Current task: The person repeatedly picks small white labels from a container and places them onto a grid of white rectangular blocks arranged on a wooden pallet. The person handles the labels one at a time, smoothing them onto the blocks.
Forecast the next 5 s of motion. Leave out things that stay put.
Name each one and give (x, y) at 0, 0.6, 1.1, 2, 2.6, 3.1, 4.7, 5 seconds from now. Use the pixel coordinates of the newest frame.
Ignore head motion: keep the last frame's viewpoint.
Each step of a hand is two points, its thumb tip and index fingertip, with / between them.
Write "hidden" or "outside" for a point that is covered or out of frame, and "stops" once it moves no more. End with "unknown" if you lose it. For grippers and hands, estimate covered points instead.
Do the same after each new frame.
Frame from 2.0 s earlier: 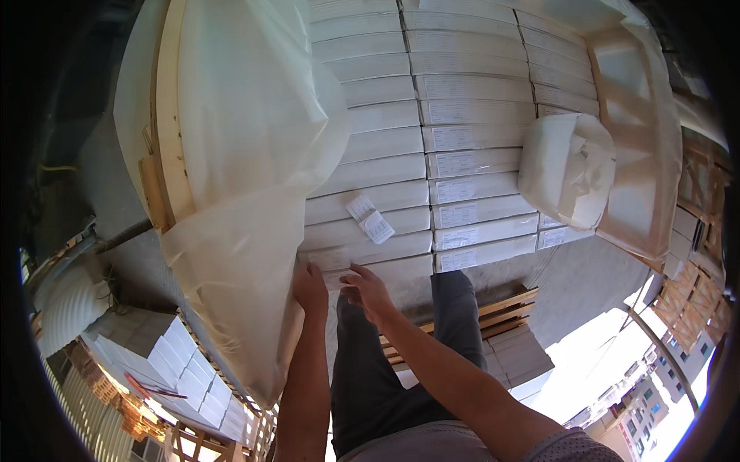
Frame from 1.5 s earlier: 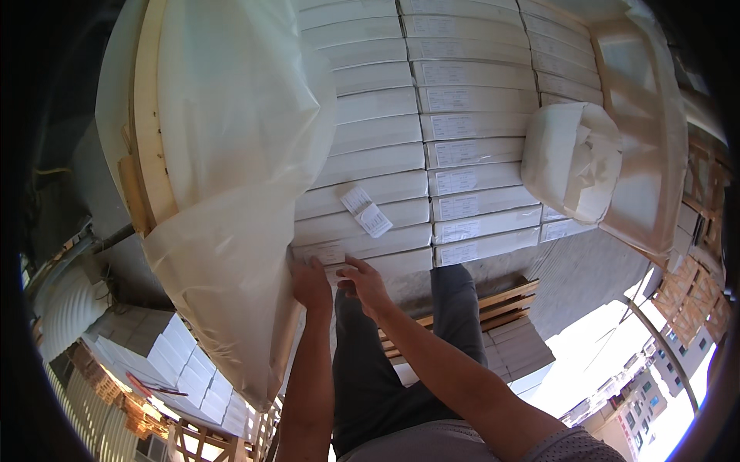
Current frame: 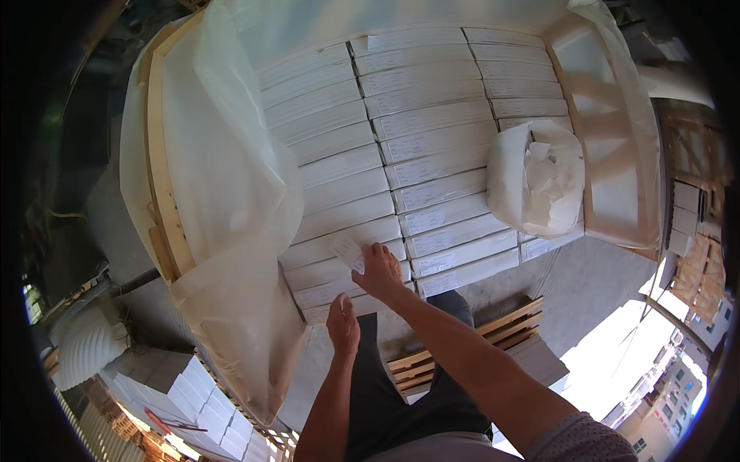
curled stack of white labels: (351, 254) (428, 355) (503, 413) outside (474, 458) (470, 451) outside outside
left hand: (349, 300)/(344, 294) (429, 351)/(438, 342) (475, 375)/(506, 373) (497, 435)/(502, 412) (466, 383)/(476, 383) (458, 363)/(474, 362) (457, 378)/(478, 396) (446, 360)/(469, 374)
right hand: (357, 274)/(366, 250) (463, 322)/(456, 299) (507, 380)/(490, 354) (482, 401)/(486, 387) (471, 409)/(478, 394) (468, 395)/(476, 373) (474, 396)/(476, 374) (534, 325)/(526, 312)

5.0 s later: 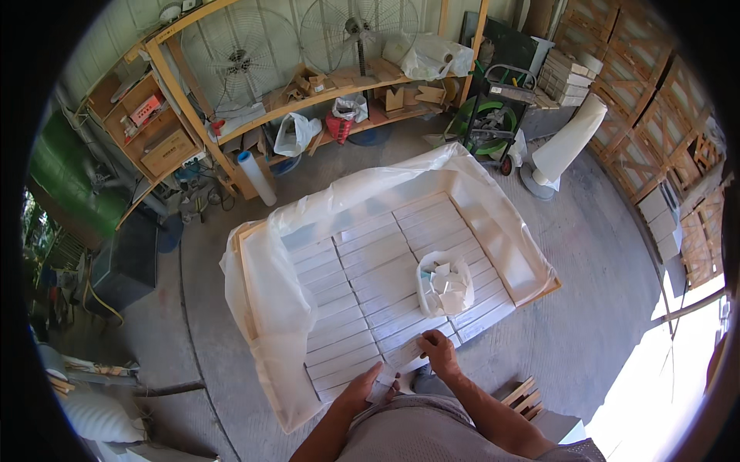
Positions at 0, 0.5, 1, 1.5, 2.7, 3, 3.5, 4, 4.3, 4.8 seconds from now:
curled stack of white labels: (382, 383) (383, 341) stops
white printed label: (404, 355) (421, 360) (388, 373) (383, 383) (391, 367) (385, 371) stops
left hand: (379, 364)/(397, 376) (385, 344)/(396, 355) (380, 347)/(405, 362) (378, 353)/(402, 368) (375, 356)/(390, 359) (385, 359)/(392, 358) stops
right hand: (420, 341)/(420, 340) (437, 345)/(436, 344) (395, 357)/(397, 349) (392, 365)/(391, 359) (400, 350)/(399, 349) (400, 350)/(394, 354) (397, 355)/(393, 357) (396, 358)/(396, 354) (397, 353)/(393, 355) (396, 354)/(390, 358)

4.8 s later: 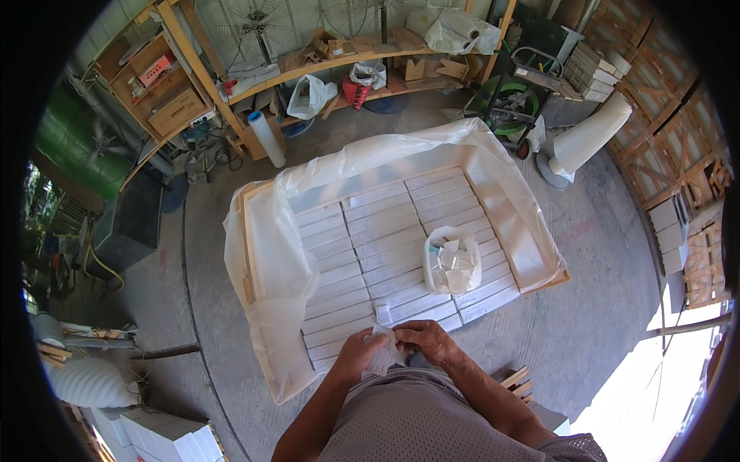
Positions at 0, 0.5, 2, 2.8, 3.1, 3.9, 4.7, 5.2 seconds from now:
white printed label: (385, 349) (386, 349) (392, 347) (454, 317) (487, 328) (380, 333) (321, 338) (322, 337)
white label backing paper: hidden hidden hidden (434, 315) (445, 285) (449, 245) hidden hidden
left hand: (385, 337)/(390, 336) (383, 338)/(388, 339) (385, 339)/(385, 341) (419, 318)/(418, 320) (431, 285)/(428, 287) (370, 346)/(371, 351) (312, 346)/(310, 350) (314, 346)/(308, 350)
right hand: (399, 330)/(392, 333) (398, 334)/(393, 335) (400, 336)/(401, 334) (460, 321)/(456, 325) (493, 333)/(489, 337) (393, 333)/(394, 337) (332, 347)/(333, 347) (331, 347)/(334, 346)

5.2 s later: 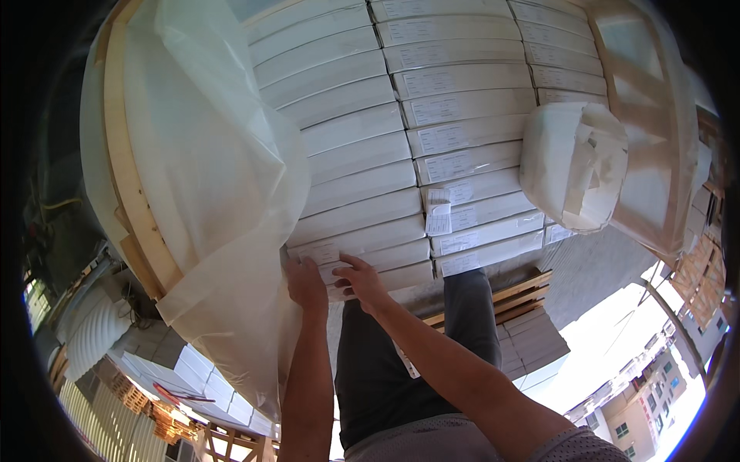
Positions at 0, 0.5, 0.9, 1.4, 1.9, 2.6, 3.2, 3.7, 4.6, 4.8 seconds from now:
white printed label: hidden hidden hidden hidden (385, 355) (465, 418) (536, 387) (504, 431) (492, 438) (494, 445)
left hand: (306, 259)/(298, 262) (319, 266)/(307, 254) (334, 257)/(302, 253) (322, 290)/(318, 287) (365, 309)/(411, 314) (464, 387)/(502, 378) (481, 411)/(514, 393) (516, 421)/(516, 396) (502, 439)/(488, 397) (505, 445)/(498, 413)
right hand: (338, 268)/(340, 257) (341, 268)/(339, 258) (353, 231)/(351, 226) (349, 248)/(352, 242) (397, 339)/(401, 324) (508, 404)/(506, 387) (578, 379)/(559, 363) (560, 429)/(542, 404) (536, 444)/(520, 424) (539, 444)/(521, 427)

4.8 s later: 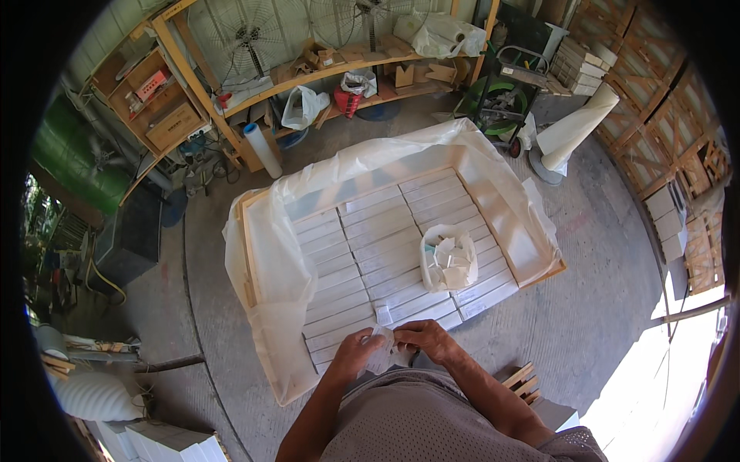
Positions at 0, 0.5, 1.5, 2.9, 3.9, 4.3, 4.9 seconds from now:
white printed label: (383, 349) (384, 348) (384, 346) (400, 333) (483, 340) (444, 341) (400, 336)
white label backing paper: hidden hidden hidden hidden (434, 293) (444, 262) (443, 261)
left hand: (381, 338)/(384, 338) (385, 340)/(382, 343) (382, 337)/(385, 339) (384, 325)/(395, 331) (419, 297)/(416, 300) (436, 274)/(429, 275) (388, 345)/(389, 350)
right hand: (398, 333)/(394, 337) (394, 339)/(396, 334) (394, 336)/(398, 330) (402, 324)/(403, 323) (486, 331)/(483, 334) (456, 339)/(454, 343) (412, 329)/(413, 332)

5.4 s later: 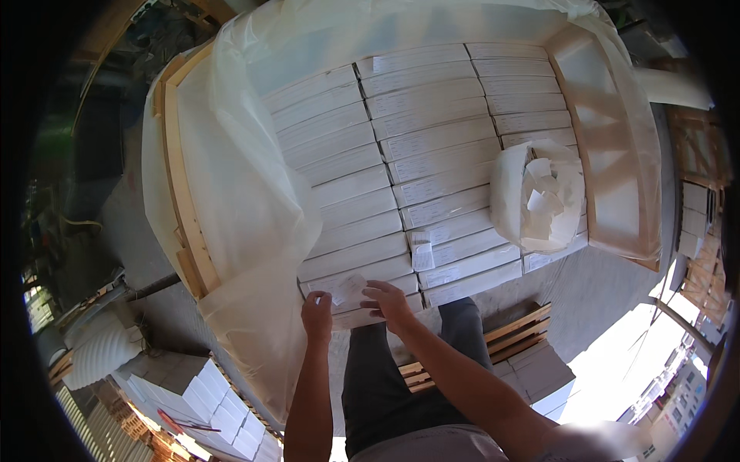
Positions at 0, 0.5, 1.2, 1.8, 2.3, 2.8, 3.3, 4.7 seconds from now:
white printed label: (348, 290) (325, 266) (326, 268) (323, 266) (323, 266) (323, 266) hidden hidden
white printed label: hidden hidden hidden hidden (375, 347) (426, 402) (471, 410) (469, 429)
left hand: (326, 295)/(325, 296) (308, 268)/(309, 270) (333, 275)/(322, 272) (302, 278)/(304, 276) (356, 307)/(395, 309) (420, 369)/(459, 365) (480, 395)/(479, 376) (475, 418)/(476, 398)
right hand: (368, 289)/(367, 283) (336, 281)/(338, 272) (344, 280)/(345, 271) (340, 261)/(341, 261) (382, 333)/(385, 321) (454, 382)/(445, 368) (507, 403)/(498, 382) (504, 425)/(488, 406)

